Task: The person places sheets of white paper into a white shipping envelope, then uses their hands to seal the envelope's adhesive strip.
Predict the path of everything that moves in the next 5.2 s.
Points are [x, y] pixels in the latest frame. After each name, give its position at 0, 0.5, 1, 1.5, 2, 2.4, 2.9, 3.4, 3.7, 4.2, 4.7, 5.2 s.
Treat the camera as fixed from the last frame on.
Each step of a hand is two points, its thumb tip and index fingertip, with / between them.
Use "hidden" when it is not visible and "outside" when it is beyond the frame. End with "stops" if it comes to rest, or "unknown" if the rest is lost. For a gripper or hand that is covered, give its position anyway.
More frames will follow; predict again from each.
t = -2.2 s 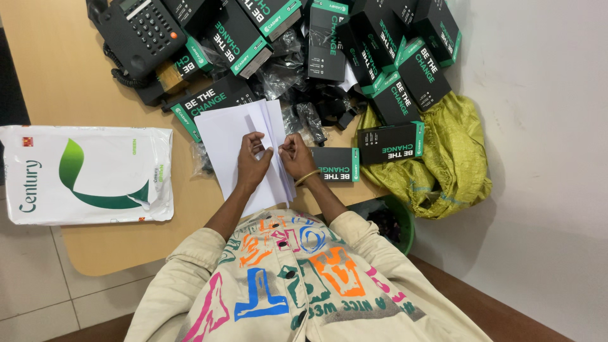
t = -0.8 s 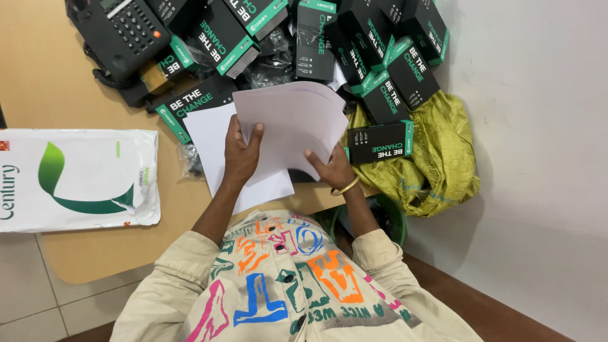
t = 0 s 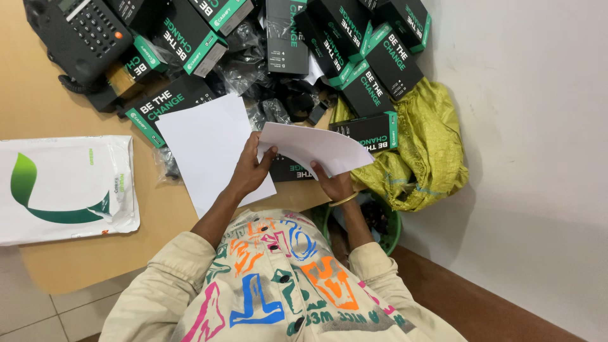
white Century paper envelope: [49, 188] [49, 188] [49, 188] [31, 168] [31, 173] [16, 175] [14, 172] [21, 170] [25, 174] stops
stack of white paper sheets: [312, 149] [253, 127] [200, 146] [213, 149] [208, 177] [198, 180] [185, 168] [181, 167] [181, 169] [179, 167] [175, 167] [148, 175]
left hand: [275, 146]/[272, 138] [228, 149]/[222, 133] [184, 177]/[182, 176] [141, 200]/[103, 183] [111, 203]/[104, 198] [86, 201]/[84, 203] [65, 196]/[78, 200] [107, 206]/[83, 191] [104, 207]/[71, 196] [88, 213]/[63, 194] stops
right hand: [314, 162]/[318, 154] [294, 161]/[293, 156] [244, 152]/[243, 147] [258, 148]/[257, 146] [250, 159]/[248, 157] [237, 160]/[237, 159] [228, 152]/[225, 150] [225, 153]/[222, 151] [223, 156]/[221, 153] [223, 152]/[220, 152] [219, 151]/[216, 148] [183, 158]/[187, 159]

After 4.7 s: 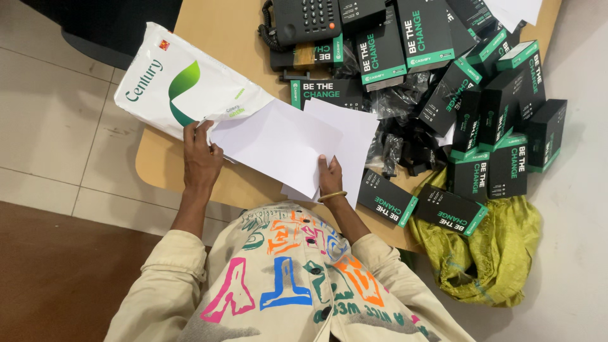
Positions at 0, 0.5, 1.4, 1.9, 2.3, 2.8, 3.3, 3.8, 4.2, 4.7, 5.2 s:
white Century paper envelope: [192, 91] [193, 91] [189, 88] [188, 94] [189, 95] [190, 97] [188, 96] [198, 104] stops
stack of white paper sheets: [279, 147] [257, 141] [237, 135] [231, 145] [226, 148] [225, 150] hidden hidden hidden hidden hidden
stack of white paper sheets: [350, 141] [350, 141] [350, 141] [350, 141] [350, 141] [350, 141] [350, 141] [335, 156] [365, 155] [425, 200] [403, 205]
left hand: [214, 145]/[209, 122] [215, 146]/[211, 124] [210, 142]/[210, 125] [211, 145]/[210, 127] [211, 148]/[212, 130] [211, 149]/[212, 132] [239, 151]/[239, 145] [303, 172]/[296, 160] [321, 167]/[321, 159] [381, 184]/[386, 172] [373, 184]/[377, 176]
right hand: [322, 156]/[318, 152] [293, 145]/[291, 146] [252, 136]/[257, 123] [245, 134]/[249, 117] [233, 137]/[244, 124] [232, 141]/[240, 141] [310, 160]/[315, 148] [351, 176]/[362, 174] [375, 183]/[377, 181] [409, 218]/[422, 210] [396, 223]/[395, 221]

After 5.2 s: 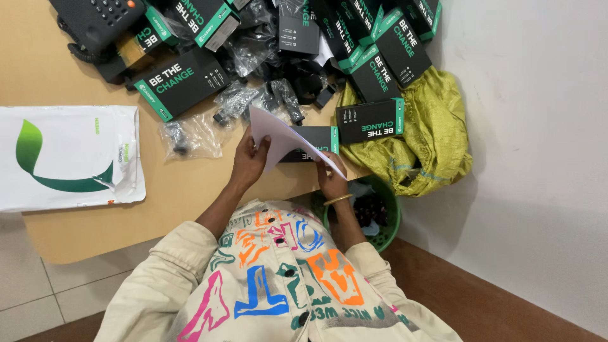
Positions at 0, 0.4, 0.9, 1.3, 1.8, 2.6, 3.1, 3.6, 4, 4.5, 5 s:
white Century paper envelope: [55, 158] [55, 158] [55, 158] [55, 158] [55, 153] [50, 148] [52, 151] [49, 154] [52, 154] [46, 152] [40, 153]
stack of white paper sheets: [293, 143] [282, 136] [290, 143] [269, 133] [226, 146] [192, 161] [194, 152] [189, 154] [183, 157] [184, 156] [173, 159]
left hand: [268, 137]/[268, 126] [260, 145]/[256, 143] [248, 155]/[238, 145] [150, 176]/[99, 156] [121, 188]/[111, 165] [104, 182]/[98, 174] [88, 184]/[83, 177] [123, 188]/[89, 176] [120, 190]/[86, 177] [109, 190]/[78, 176] [95, 192]/[71, 172]
right hand: [319, 159]/[318, 156] [322, 161]/[319, 161] [310, 168]/[319, 160] [300, 157]/[305, 148] [263, 149]/[263, 147] [233, 150]/[235, 151] [234, 145]/[237, 144] [229, 147]/[233, 144] [225, 146]/[229, 144] [225, 151]/[228, 150] [211, 147]/[219, 147]

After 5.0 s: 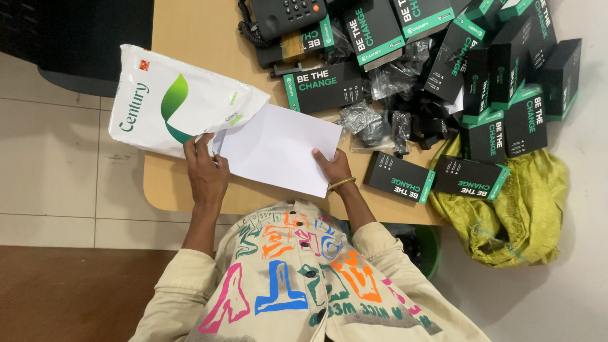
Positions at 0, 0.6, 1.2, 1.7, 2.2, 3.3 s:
stack of white paper sheets: [277, 149] [274, 142] [249, 137] [247, 140] [235, 146] [234, 158]
left hand: [218, 157]/[209, 133] [218, 155]/[212, 133] [215, 157]/[212, 136] [218, 157]/[215, 138] [219, 157]/[214, 139] [221, 161]/[221, 146]
right hand: [314, 152]/[316, 153] [313, 141]/[313, 141] [265, 132]/[267, 131] [268, 144]/[277, 126] [253, 139]/[258, 122] [243, 142]/[246, 129]

